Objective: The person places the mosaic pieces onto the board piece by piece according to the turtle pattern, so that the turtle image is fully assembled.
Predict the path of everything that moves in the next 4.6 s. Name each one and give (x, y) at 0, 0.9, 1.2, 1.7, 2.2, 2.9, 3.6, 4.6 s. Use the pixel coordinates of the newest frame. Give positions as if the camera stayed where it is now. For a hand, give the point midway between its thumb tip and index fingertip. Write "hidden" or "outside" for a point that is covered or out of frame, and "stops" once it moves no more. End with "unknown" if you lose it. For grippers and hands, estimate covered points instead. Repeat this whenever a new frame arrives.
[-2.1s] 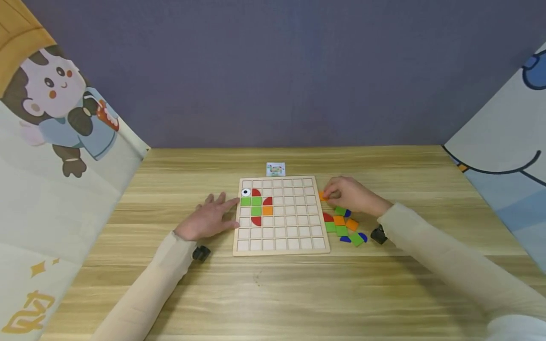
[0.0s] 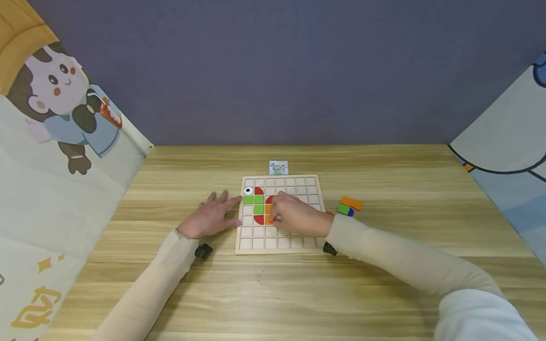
green square tile: (343, 209) (343, 209) (343, 209) (330, 200) (328, 194) (281, 199) stops
right hand: (274, 225) (346, 199) (349, 209) (334, 205) (328, 198) (284, 202) (288, 201) (346, 205)

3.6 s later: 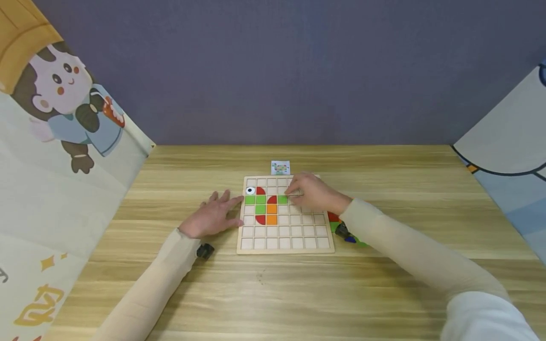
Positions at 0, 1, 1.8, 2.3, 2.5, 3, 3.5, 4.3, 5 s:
orange square tile: hidden (347, 197) (317, 196) (284, 206) stops
green square tile: (334, 226) (334, 226) (334, 226) (334, 226) (334, 226) (334, 226) (337, 223) (339, 204) (299, 219)
right hand: (291, 199) (348, 203) (319, 200) (288, 211) (287, 212) (304, 207) (344, 224) (343, 212) (303, 224)

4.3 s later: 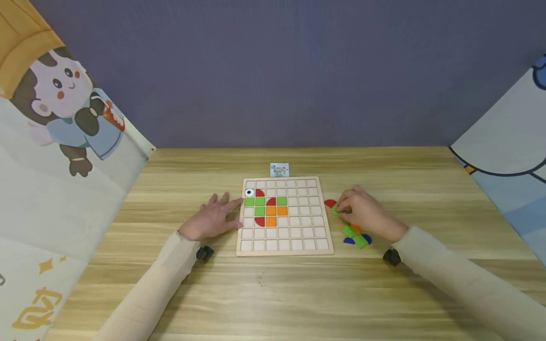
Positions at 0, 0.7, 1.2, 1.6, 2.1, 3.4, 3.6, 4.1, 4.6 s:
green square tile: (337, 209) (296, 223) (279, 225) stops
orange square tile: (341, 215) (341, 215) (341, 215) (341, 215) (341, 210) (298, 203) (292, 205) stops
right hand: (341, 217) (300, 229) (284, 231) (288, 229) (341, 208) (304, 208) (295, 208) (295, 208) (334, 223)

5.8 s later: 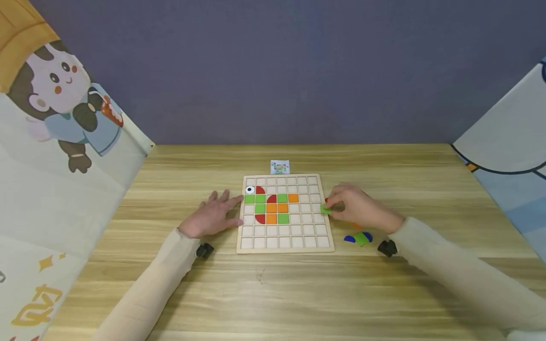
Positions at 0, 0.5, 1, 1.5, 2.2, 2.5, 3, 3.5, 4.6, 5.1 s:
green square tile: (325, 209) (295, 208) stops
orange square tile: (357, 224) (357, 224) (357, 224) (357, 224) (357, 224) (357, 224) (356, 222) (325, 214) (295, 218) (295, 218)
right hand: (329, 215) (300, 213) (298, 213) (329, 203) (334, 209) (340, 213) (356, 224) (327, 220) (302, 219) (332, 206)

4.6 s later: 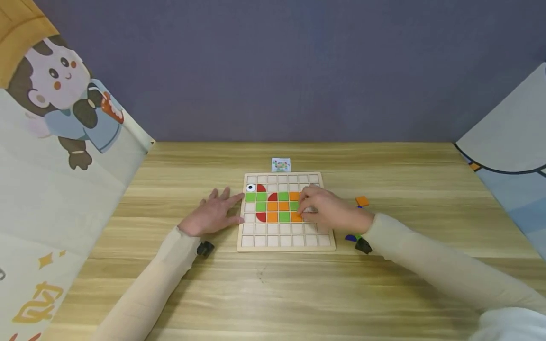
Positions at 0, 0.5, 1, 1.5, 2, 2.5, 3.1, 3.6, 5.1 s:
red quarter-circle tile: hidden (332, 200) (323, 193) (305, 196) stops
orange square tile: (362, 201) hidden hidden hidden hidden (360, 201) (341, 199) (316, 204) (307, 206)
right hand: (303, 218) (333, 205) (322, 199) (304, 200) (314, 191) (361, 204) (347, 203) (320, 210) (366, 245)

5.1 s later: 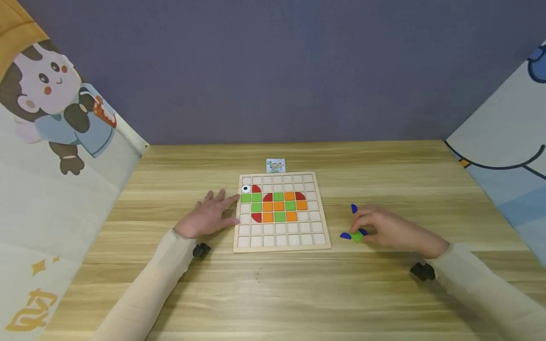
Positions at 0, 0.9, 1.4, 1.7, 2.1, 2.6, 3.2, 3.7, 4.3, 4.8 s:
green square tile: (357, 236) (306, 216) stops
blue semicircle tile: (363, 231) (363, 231) (363, 231) (363, 231) (365, 234) (359, 235) (349, 229) (348, 228) (312, 202) (313, 201)
right hand: (360, 242) (310, 221) (308, 222) (317, 221) (362, 242) (364, 240) (354, 234) (352, 233) (315, 208) (314, 205)

